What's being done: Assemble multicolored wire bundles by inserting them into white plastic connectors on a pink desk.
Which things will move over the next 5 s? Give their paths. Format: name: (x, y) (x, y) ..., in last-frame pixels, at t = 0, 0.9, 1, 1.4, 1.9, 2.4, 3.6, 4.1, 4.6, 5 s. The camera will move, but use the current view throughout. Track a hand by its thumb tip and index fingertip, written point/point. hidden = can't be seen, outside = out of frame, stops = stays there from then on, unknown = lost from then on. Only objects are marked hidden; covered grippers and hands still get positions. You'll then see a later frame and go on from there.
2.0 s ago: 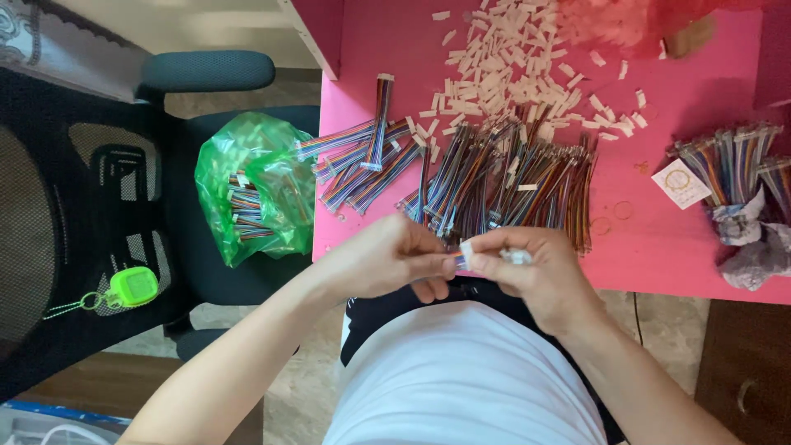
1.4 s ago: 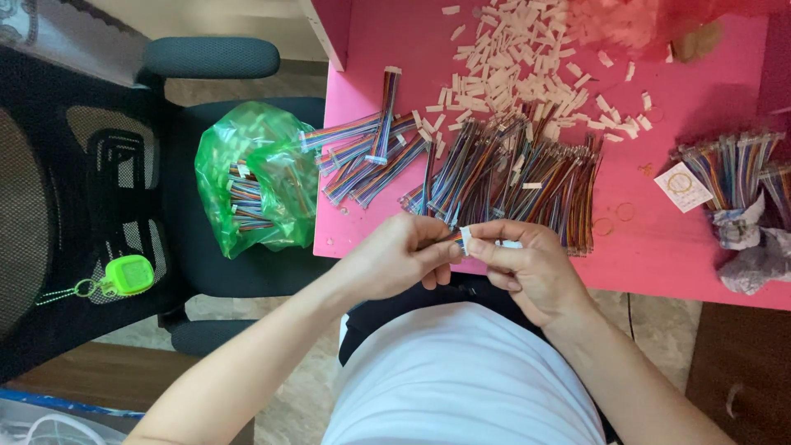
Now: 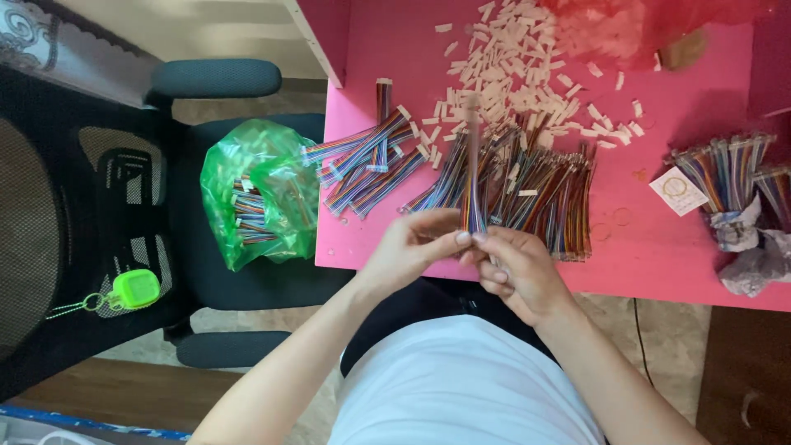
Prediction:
multicolored wire bundle: (473, 173) (440, 215) (442, 257) (452, 275) (443, 267) (442, 278) (419, 273) (414, 291) stops
handful of white connectors: (497, 262) (506, 285) hidden hidden hidden hidden (501, 249) (503, 257) (497, 256) (496, 273)
left hand: (460, 235)/(461, 233) (425, 156)/(445, 156) (460, 190)/(470, 206) (486, 235)/(498, 240) (483, 234)/(492, 241) (481, 243)/(493, 250) (458, 234)/(473, 235) (454, 263)/(468, 263) (453, 263)/(468, 264) (451, 256)/(465, 256)
right hand: (482, 239)/(474, 247) (469, 279)/(464, 293) (490, 240)/(473, 248) (505, 199)/(486, 212) (505, 203)/(494, 222) (488, 206)/(475, 214) (495, 210)/(467, 205) (482, 245)/(464, 236) (480, 251)/(467, 245) (483, 247)/(461, 250)

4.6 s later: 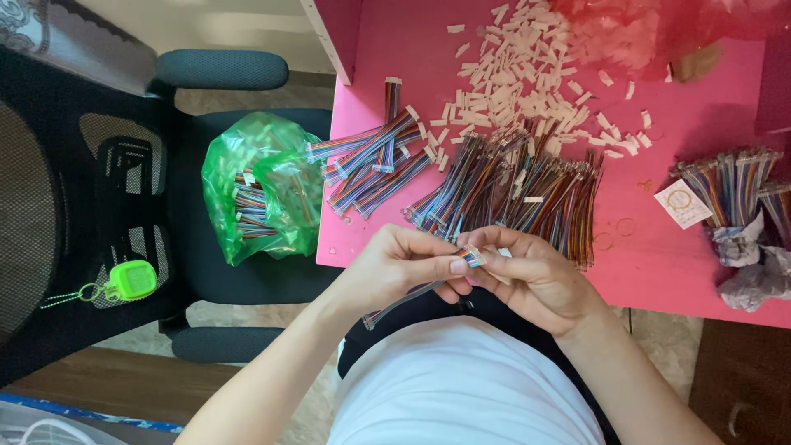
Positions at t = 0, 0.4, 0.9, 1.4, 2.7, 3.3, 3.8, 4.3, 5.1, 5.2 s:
multicolored wire bundle: (419, 290) (419, 285) (408, 294) (407, 285) (399, 280) (405, 283) (445, 260) (451, 252) (360, 145) (360, 145)
white plastic connector: (475, 252) (477, 249) (480, 266) (480, 264) (475, 261) (474, 252) (463, 259) (476, 253) (407, 134) (407, 134)
handful of white connectors: (503, 258) (500, 275) (523, 259) hidden (524, 261) (527, 255) (512, 264) (524, 255) (545, 243) (535, 239)
left hand: (460, 263)/(474, 265) (458, 256)/(472, 257) (460, 283)/(465, 291) (460, 276)/(461, 284) (458, 271)/(452, 283) (462, 272)/(451, 282) (452, 262)/(447, 280) (470, 258)/(459, 272) (427, 196)/(415, 176) (444, 216)/(428, 198)
right hand: (486, 253)/(472, 245) (489, 248)/(466, 251) (493, 266)/(472, 256) (494, 262)/(473, 253) (486, 262)/(469, 251) (477, 257)/(468, 246) (469, 262)/(462, 253) (480, 251)/(474, 243) (540, 203)/(520, 208) (528, 205)/(509, 210)

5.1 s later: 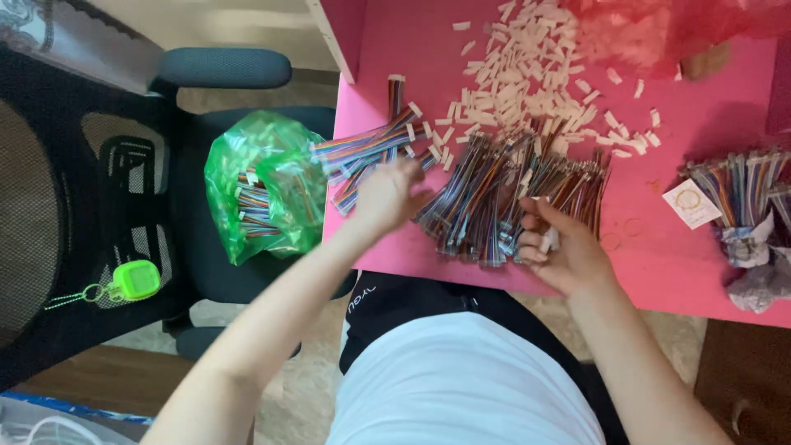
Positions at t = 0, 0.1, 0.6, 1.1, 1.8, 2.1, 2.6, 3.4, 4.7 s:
multicolored wire bundle: hidden (454, 186) (494, 190) (504, 172) (447, 275) (444, 275) (435, 263) (422, 287) (409, 281)
white plastic connector: hidden hidden hidden hidden hidden hidden hidden (480, 242) (489, 259)
handful of white connectors: (549, 240) (539, 236) (507, 255) (523, 262) hidden hidden hidden (525, 244) hidden
left hand: (430, 192)/(417, 172) (447, 213)/(431, 195) (463, 218)/(467, 207) (487, 243)/(504, 235) (495, 236)/(501, 244) (488, 236)/(500, 241) (475, 221)/(487, 231) (469, 260)/(479, 267) (471, 273)/(467, 285)
right hand: (544, 199)/(524, 204) (532, 202)/(512, 207) (485, 223)/(480, 235) (481, 262)/(472, 270) (519, 198)/(496, 226) (515, 203)/(507, 230) (508, 199)/(488, 213) (493, 246)/(477, 234) (507, 262)/(485, 250)

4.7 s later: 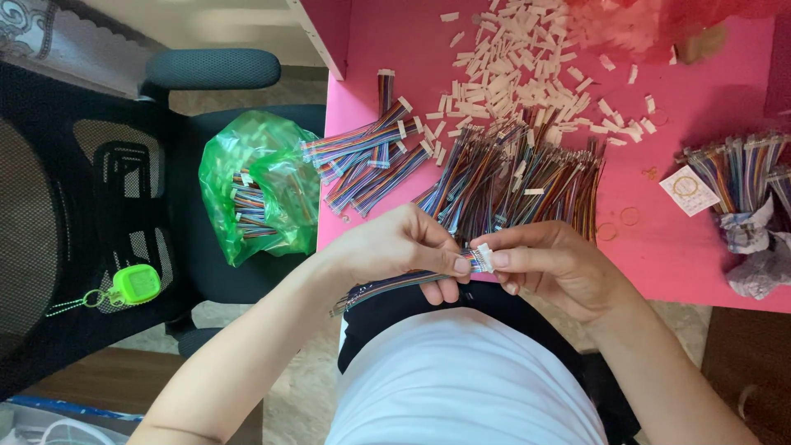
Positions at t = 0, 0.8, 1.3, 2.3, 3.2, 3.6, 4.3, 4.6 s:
multicolored wire bundle: (405, 279) (400, 282) (397, 279) (413, 267) (370, 144) (382, 122) stops
white plastic connector: (484, 256) (481, 257) (475, 256) (469, 249) (424, 125) (427, 106) stops
handful of white connectors: hidden hidden (525, 251) (517, 250) (534, 232) (544, 237) (481, 256) (475, 257)
left hand: (466, 270)/(462, 283) (467, 270)/(460, 282) (461, 265)/(457, 277) (457, 262)/(445, 278) (428, 148)/(425, 150) (432, 236)/(408, 226) (428, 221)/(421, 223) (431, 224)/(423, 223)
right hand: (503, 258)/(481, 247) (497, 256)/(478, 250) (486, 259)/(476, 249) (473, 256)/(467, 248) (520, 206)/(509, 205) (540, 203)/(524, 205) (468, 228)/(454, 224) (459, 229)/(446, 228)

